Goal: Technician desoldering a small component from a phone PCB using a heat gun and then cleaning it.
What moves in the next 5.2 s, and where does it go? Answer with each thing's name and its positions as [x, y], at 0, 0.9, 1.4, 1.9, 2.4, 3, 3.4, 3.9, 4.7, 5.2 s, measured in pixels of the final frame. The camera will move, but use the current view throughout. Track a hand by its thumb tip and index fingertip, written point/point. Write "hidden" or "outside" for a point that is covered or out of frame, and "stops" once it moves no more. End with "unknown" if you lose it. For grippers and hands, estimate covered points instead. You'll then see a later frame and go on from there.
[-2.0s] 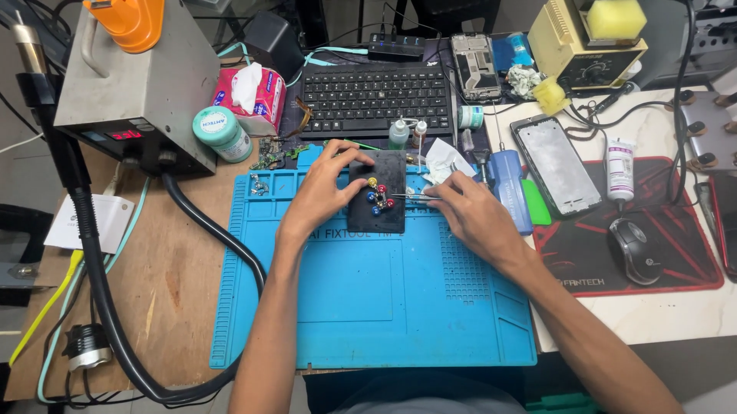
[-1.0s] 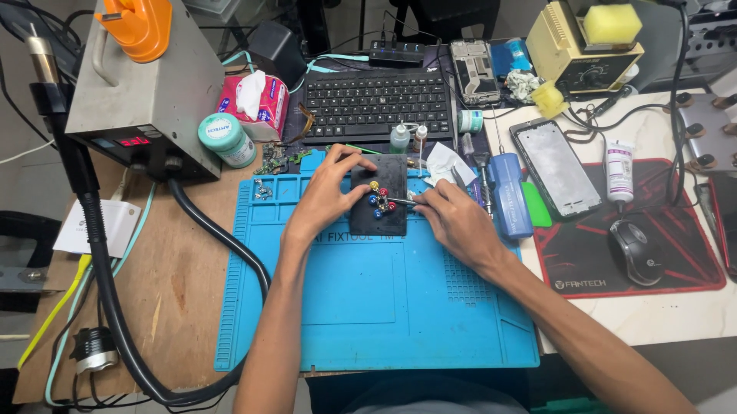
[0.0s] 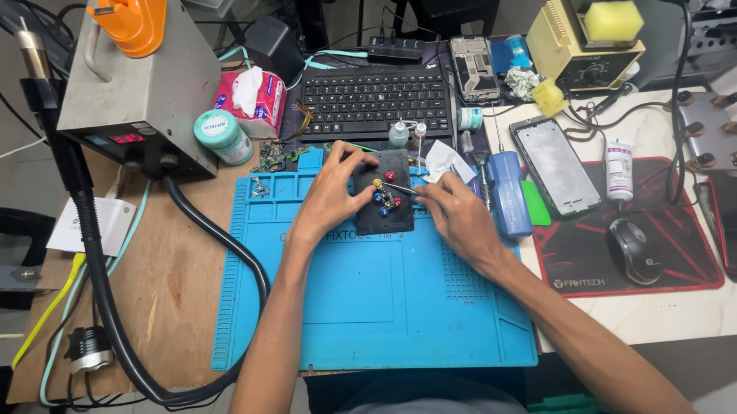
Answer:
small phone circuit board: [387, 197] [387, 197] [387, 197] [387, 196] [393, 190] [390, 188] [384, 172] [391, 163] [401, 161] [403, 163]
silver tweezers: [409, 191] [420, 202] [421, 199] [421, 201] [425, 192] [425, 193] [430, 181] [434, 204] [447, 210] [447, 210]
left hand: [373, 191]/[376, 165] [373, 188]/[374, 161] [373, 184]/[373, 165] [373, 182]/[374, 166] [367, 177]/[376, 162] [382, 181]/[387, 178] [372, 170]/[373, 165] [375, 163]/[376, 160] [379, 162]/[381, 158] [393, 169]/[393, 163]
right hand: [422, 198]/[417, 195] [434, 204]/[430, 210] [436, 204]/[433, 200] [436, 205]/[432, 201] [438, 200]/[433, 197] [436, 197]/[431, 194] [440, 193]/[432, 184] [432, 220]/[433, 198] [462, 176]/[461, 176] [427, 205]/[425, 202]

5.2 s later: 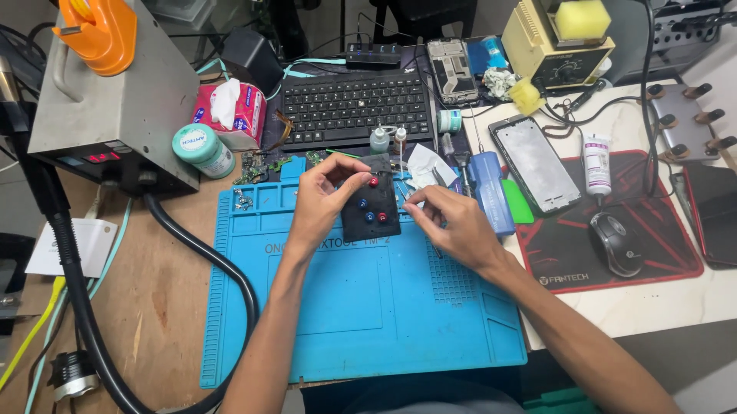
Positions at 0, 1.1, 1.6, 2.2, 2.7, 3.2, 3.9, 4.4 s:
small phone circuit board: [375, 171] [373, 163] [397, 175] [370, 175] [364, 176] [364, 179] hidden hidden
crumpled white tissue: [427, 168] [427, 168] [427, 168] [414, 182] [412, 152] [422, 146] [438, 167] [441, 167]
left hand: [372, 175]/[372, 169] [359, 167]/[356, 160] [382, 181]/[381, 173] [358, 178]/[360, 171] [352, 182]/[359, 173] [350, 181]/[355, 172] [383, 143]/[379, 127] [389, 124]/[384, 119]
right hand: [409, 209]/[407, 206] [490, 139]/[493, 164] [440, 163]/[440, 163] [420, 175]/[420, 170] [420, 168]/[421, 166] [447, 144]/[442, 141] [445, 144]/[437, 143] [419, 166]/[421, 160]

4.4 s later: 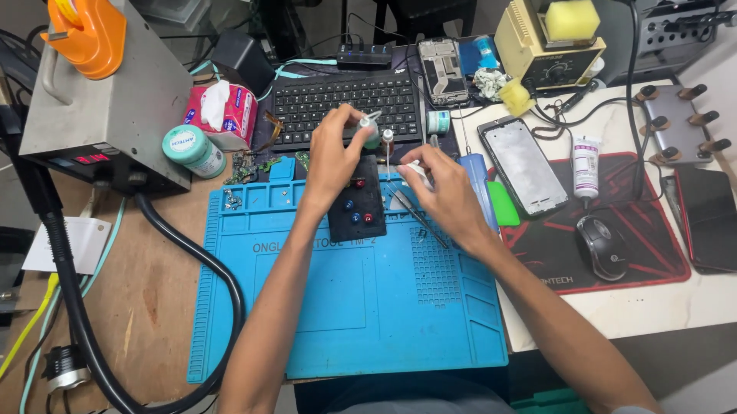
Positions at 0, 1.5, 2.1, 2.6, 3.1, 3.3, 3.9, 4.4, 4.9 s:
small phone circuit board: hidden hidden hidden [341, 167] [349, 162] [350, 158] [355, 169] stops
crumpled white tissue: [418, 171] [394, 207] stops
small squeeze bottle of green liquid: [368, 132] [378, 175] [382, 183] [398, 162] [407, 164] [406, 168] [405, 168] [398, 174] [397, 170]
left hand: [372, 127]/[367, 121] [374, 151]/[387, 162] [372, 156]/[391, 142] [328, 172]/[332, 167] [334, 168]/[339, 162] [338, 167]/[344, 157] [342, 169]/[347, 163] [344, 156]/[344, 145] [346, 159]/[347, 149]
right hand: [400, 169]/[402, 163] [379, 187]/[384, 174] [377, 192]/[384, 167] [408, 154]/[412, 138] [414, 149]/[412, 136] [408, 154]/[408, 137] [405, 156]/[404, 142] [391, 187]/[394, 156] [394, 180]/[386, 156]

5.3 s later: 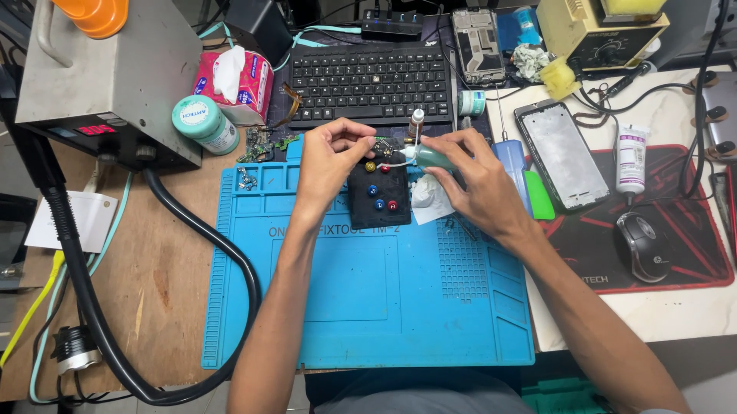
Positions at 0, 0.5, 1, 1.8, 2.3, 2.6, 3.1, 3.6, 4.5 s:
small phone circuit board: [383, 147] [384, 148] [391, 149] [398, 142] [401, 138] [396, 139] [385, 135] [387, 139] [388, 144]
small squeeze bottle of green liquid: [432, 156] [431, 157] [467, 130] [448, 131] stops
purple toothbrush: hidden hidden hidden hidden [486, 152] [490, 123] [491, 110] [438, 144] [431, 154]
left hand: [373, 141]/[376, 131] [374, 141]/[377, 130] [381, 145]/[384, 133] [393, 147]/[391, 137] [391, 146]/[393, 131] [387, 143]/[387, 133] [377, 137]/[378, 120] [377, 139]/[381, 122] [381, 145]/[383, 129]
right hand: [429, 168]/[421, 142] [428, 169]/[421, 143] [462, 138]/[473, 109] [481, 159]/[487, 153] [472, 171]/[485, 170] [483, 149]/[496, 149] [490, 129]/[503, 109] [445, 153]/[437, 159] [441, 157]/[437, 166]

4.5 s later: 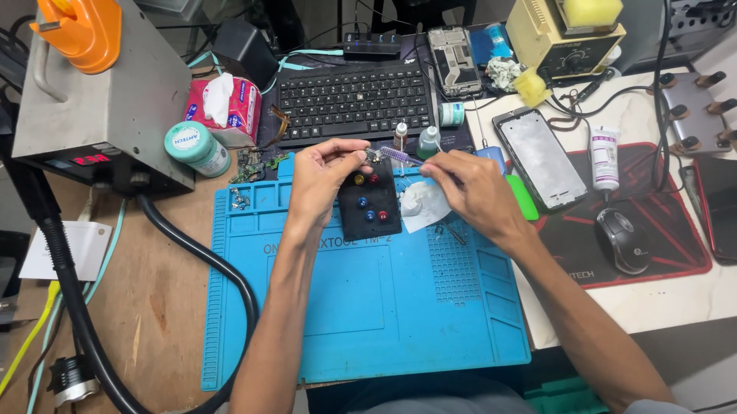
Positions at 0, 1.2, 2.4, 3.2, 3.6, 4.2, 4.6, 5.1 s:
small phone circuit board: [373, 155] [407, 164] [413, 164] [416, 162] [415, 164] [410, 162] [406, 159] [418, 166]
crumpled white tissue: [423, 205] [423, 205] [414, 162] [415, 178] [414, 175] [415, 174] [417, 173] [430, 181]
purple toothbrush: [415, 162] [469, 148] hidden hidden hidden hidden hidden hidden
left hand: [367, 157]/[368, 141] [398, 165]/[403, 149] [410, 166]/[412, 152] [412, 166]/[418, 156] [411, 168]/[415, 156] [403, 164]/[410, 152] [401, 160]/[406, 146] [409, 167]/[414, 155]
right hand: [424, 165]/[421, 174] [459, 167]/[471, 179] [421, 175]/[429, 151] [420, 169]/[422, 165] [414, 174]/[415, 167] [429, 158]/[422, 160] [425, 162]/[420, 163] [443, 154]/[437, 171]

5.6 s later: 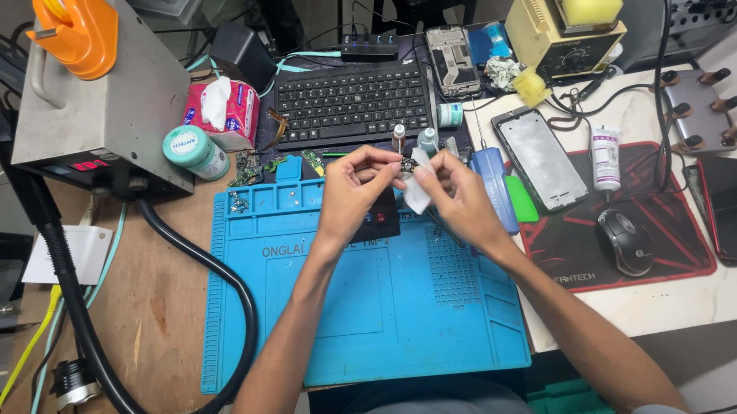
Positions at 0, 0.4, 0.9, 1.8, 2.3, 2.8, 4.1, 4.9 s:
crumpled white tissue: [418, 183] [432, 160] [424, 155] [423, 150] [423, 151] [420, 155] [414, 156] [414, 164]
right hand: [415, 173]/[417, 182] [433, 156]/[424, 138] [434, 170]/[424, 152] [428, 159]/[424, 160] [428, 159]/[423, 163] [419, 170]/[420, 165] [417, 174]/[417, 165] [415, 178]/[419, 176]

